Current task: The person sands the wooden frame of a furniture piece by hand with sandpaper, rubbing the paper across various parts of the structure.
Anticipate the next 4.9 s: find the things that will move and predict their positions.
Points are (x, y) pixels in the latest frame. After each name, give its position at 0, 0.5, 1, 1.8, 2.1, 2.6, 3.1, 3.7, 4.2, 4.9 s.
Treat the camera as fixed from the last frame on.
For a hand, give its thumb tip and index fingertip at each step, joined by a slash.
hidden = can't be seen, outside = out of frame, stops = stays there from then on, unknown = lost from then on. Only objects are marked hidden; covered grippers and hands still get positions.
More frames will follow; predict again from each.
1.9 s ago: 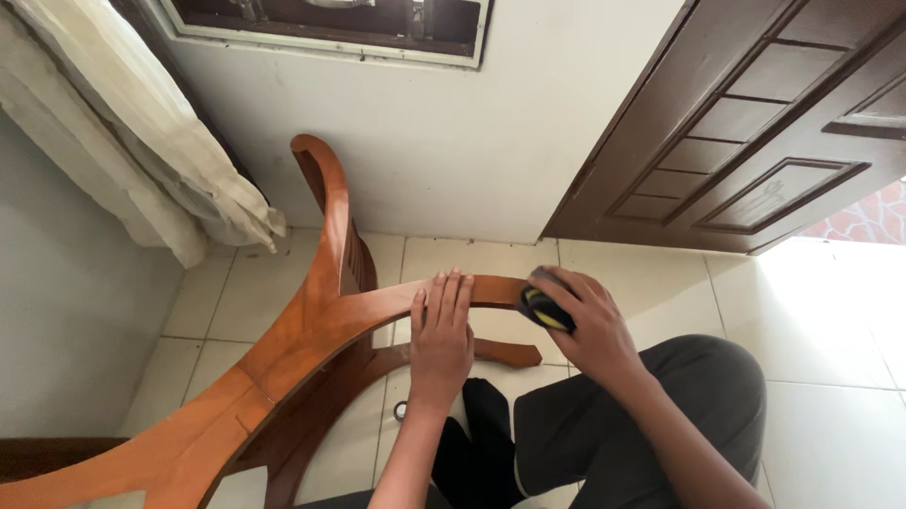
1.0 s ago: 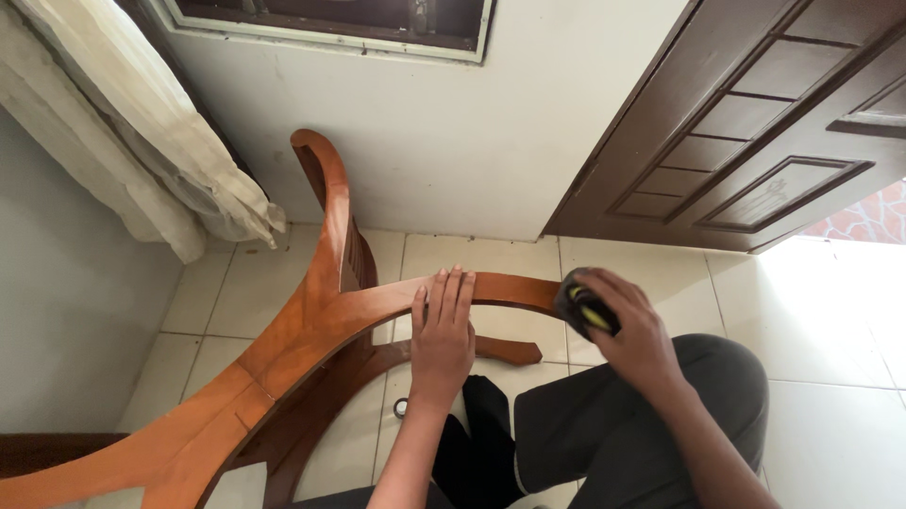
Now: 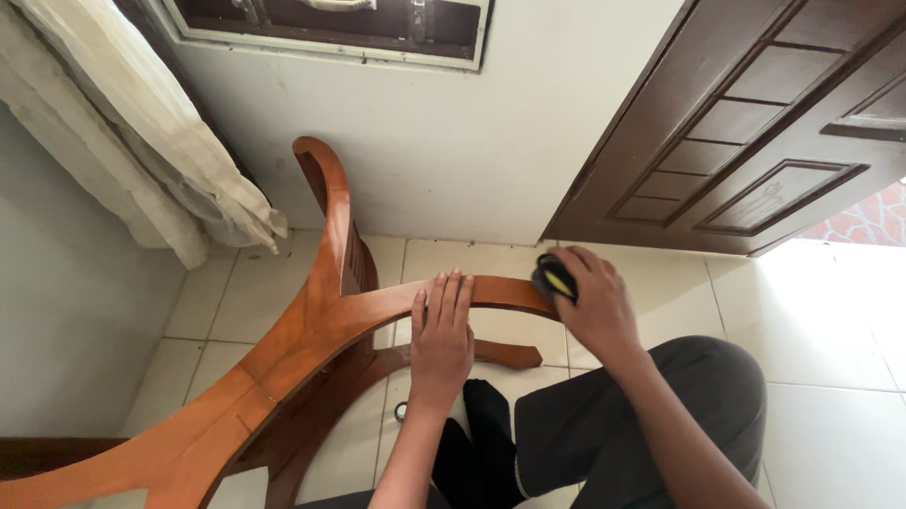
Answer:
black and yellow sanding block: (555, 281) (582, 303) (544, 307) (562, 310) (570, 286) (575, 305) (516, 303) (469, 302) (399, 295) (358, 309)
left hand: (462, 320)/(467, 275) (462, 319)/(467, 275) (463, 322)/(467, 275) (463, 320)/(468, 275) (462, 320)/(469, 277) (463, 319)/(468, 276) (464, 324)/(466, 276) (381, 289)/(383, 268) (330, 297)/(321, 275) (316, 298)/(321, 278)
right hand: (559, 295)/(557, 248) (591, 321)/(576, 271) (548, 325)/(534, 282) (565, 328)/(552, 280) (573, 300)/(567, 255) (583, 321)/(569, 271) (521, 320)/(505, 278) (480, 322)/(457, 281) (409, 306)/(384, 268) (374, 323)/(341, 285)

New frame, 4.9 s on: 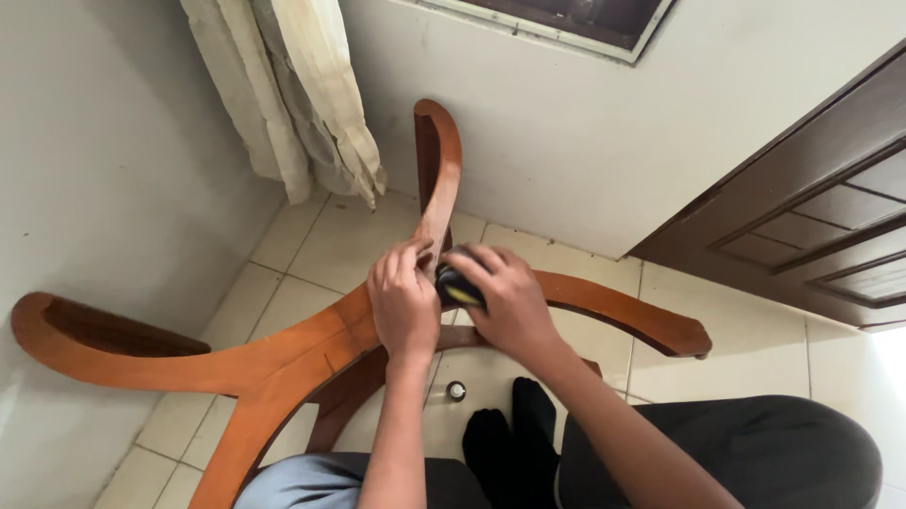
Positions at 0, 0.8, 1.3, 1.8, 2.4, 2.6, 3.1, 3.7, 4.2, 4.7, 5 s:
black and yellow sanding block: (459, 284) (464, 304) (472, 264) (527, 277) (517, 289) (493, 266) (524, 287) (510, 296) (474, 309) (476, 271) (484, 305)
left hand: (419, 263)/(427, 245) (413, 251)/(416, 240) (430, 256)/(425, 243) (433, 257)/(439, 259) (431, 255)/(421, 241) (431, 255)/(421, 243) (430, 254)/(422, 244) (427, 255)/(422, 242) (428, 256)/(425, 246) (432, 256)/(426, 250) (418, 257)/(415, 240)
right hand: (469, 302)/(450, 256) (470, 327)/(454, 281) (476, 280)/(469, 236) (528, 287)/(527, 244) (517, 305)/(512, 261) (495, 278)/(501, 231) (533, 308)/(523, 255) (519, 314)/(503, 267) (482, 330)/(461, 286) (487, 283)/(474, 239) (490, 329)/(465, 288)

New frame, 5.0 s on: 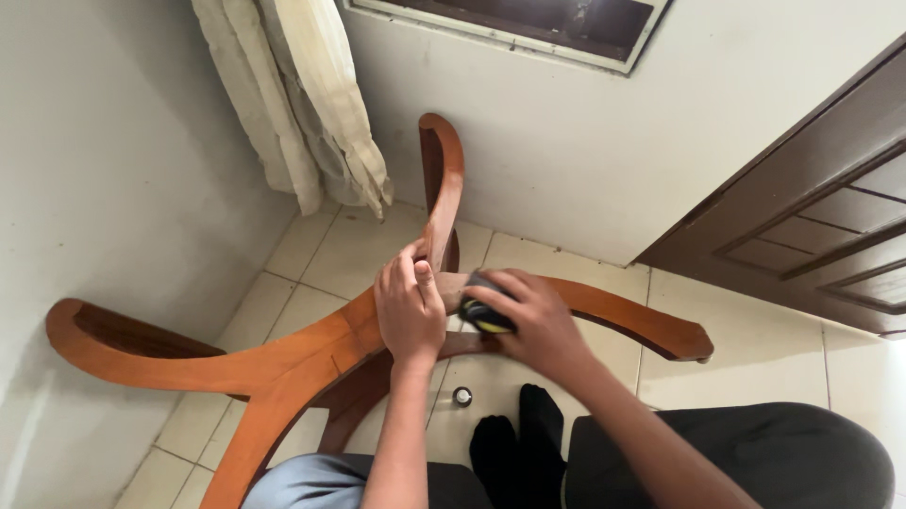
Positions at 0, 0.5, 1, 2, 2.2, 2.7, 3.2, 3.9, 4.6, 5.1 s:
black and yellow sanding block: (487, 307) (446, 289) (499, 267) (553, 303) (591, 290) (618, 318) (624, 334) (668, 341) (526, 288) (404, 304)
left hand: (422, 260)/(421, 244) (406, 258)/(413, 240) (440, 259)/(444, 262) (449, 270)/(444, 264) (508, 285)/(500, 265) (531, 307)/(523, 266) (528, 312)/(521, 267) (557, 316)/(570, 284) (475, 276)/(483, 266) (319, 270)/(327, 265)
right hand: (494, 330)/(468, 290) (455, 310)/(431, 269) (510, 279)/(496, 238) (563, 327)/(539, 283) (591, 297)/(592, 255) (622, 337)/(616, 285) (623, 356)/(616, 307) (678, 364)/(669, 309) (533, 310)/(520, 264) (421, 330)/(394, 281)

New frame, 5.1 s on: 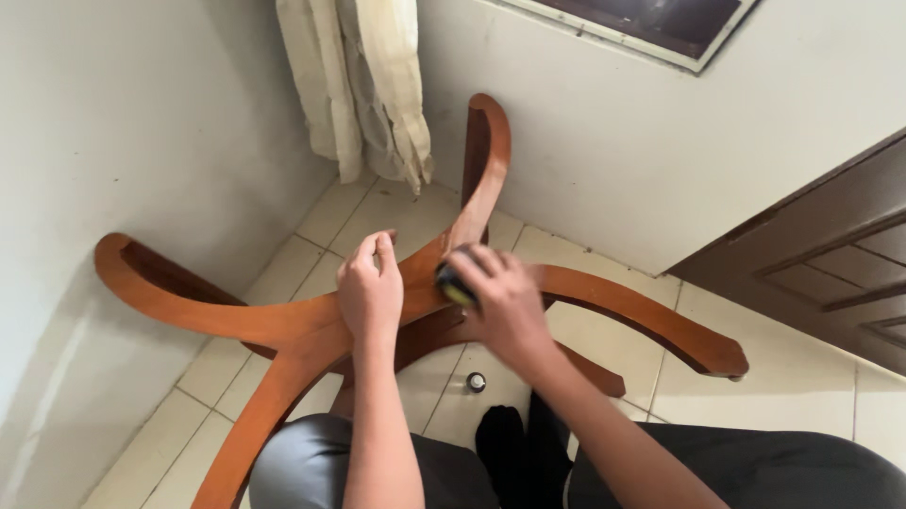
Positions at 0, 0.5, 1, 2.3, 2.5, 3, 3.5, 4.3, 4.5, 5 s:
black and yellow sanding block: (459, 281) (456, 250) (429, 297) (400, 263) (395, 264) (391, 291) (395, 253) (392, 293) (432, 280) (412, 286)
left hand: (382, 237)/(387, 234) (346, 244)/(351, 242) (342, 264)/(347, 264) (350, 266)/(352, 273) (351, 265)/(353, 276) (354, 267)/(356, 275) (357, 265)/(356, 278) (358, 255)/(357, 241) (395, 289)/(380, 248) (412, 337)/(370, 230)
right hand: (471, 309)/(453, 257) (465, 265)/(460, 221) (456, 322)/(405, 276) (418, 284)/(383, 246) (405, 282)/(374, 242) (416, 314)/(368, 276) (411, 276)/(379, 229) (408, 313)/(369, 282) (447, 306)/(403, 278) (436, 317)/(388, 277)

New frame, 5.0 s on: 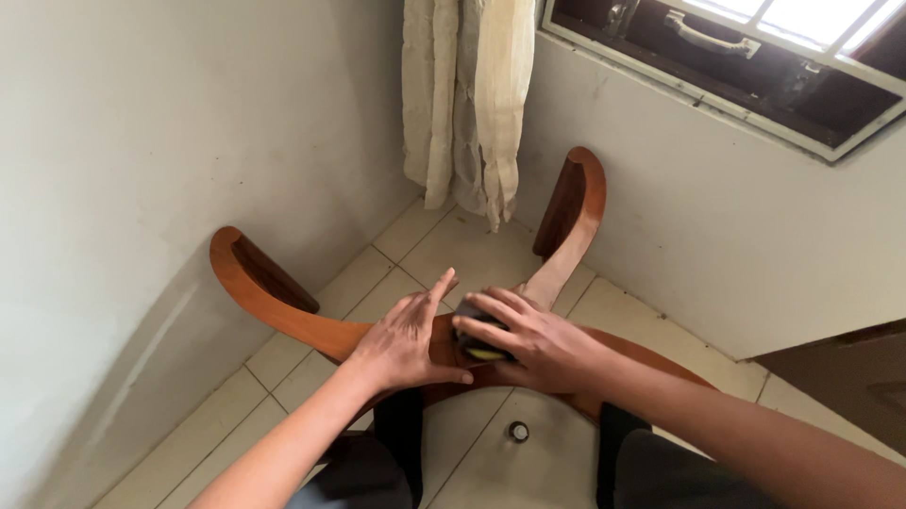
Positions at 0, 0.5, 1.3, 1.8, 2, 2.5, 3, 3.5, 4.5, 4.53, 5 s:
black and yellow sanding block: (480, 334) (508, 281) (475, 319) (494, 312) (466, 339) (475, 335) (491, 314) (481, 333) (471, 317) (469, 323) (508, 294)
left hand: (471, 386)/(446, 269) (463, 340)/(445, 267) (443, 316)/(440, 274) (443, 315)/(441, 276) (442, 315)/(440, 277) (443, 316)/(442, 277) (459, 348)/(449, 283) (463, 377)/(441, 278) (465, 378)/(441, 293) (464, 377)/(441, 296) (461, 372)/(446, 309)
right hand: (498, 369)/(459, 321) (508, 300)/(497, 252) (466, 343)/(457, 296) (495, 343)/(476, 294) (466, 369)/(445, 321) (487, 361)/(449, 325) (495, 347)/(470, 308) (493, 371)/(464, 331) (468, 342)/(453, 301) (469, 350)/(452, 309) (502, 317)/(492, 278)

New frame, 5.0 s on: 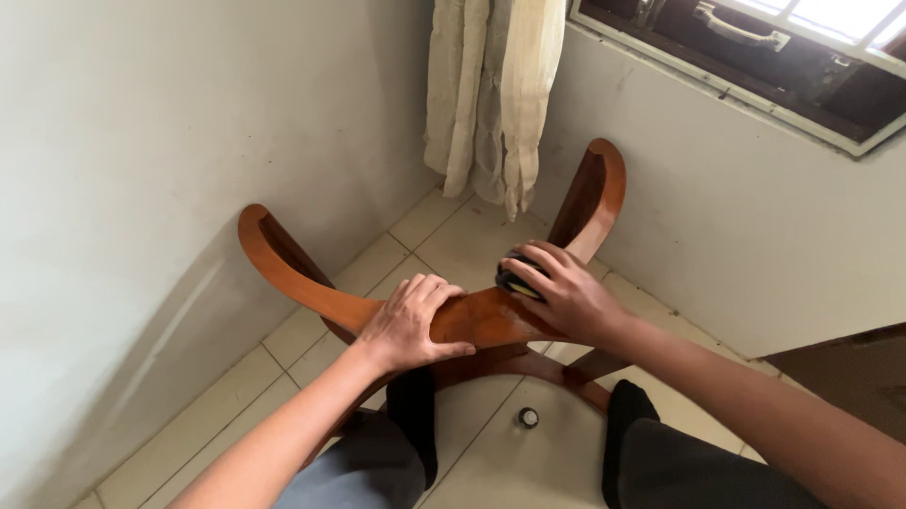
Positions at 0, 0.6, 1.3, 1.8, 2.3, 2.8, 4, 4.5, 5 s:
black and yellow sanding block: (521, 279) (508, 284) (537, 284) (500, 322) (477, 307) (482, 294) (488, 292) (512, 272) (529, 267)
right hand: (514, 301)/(506, 262) (508, 313)/(490, 275) (539, 312)/(522, 273) (509, 358)/(478, 326) (484, 339)/(459, 300) (484, 323)/(467, 283) (497, 322)/(473, 279) (503, 302)/(496, 258) (526, 292)/(514, 254)

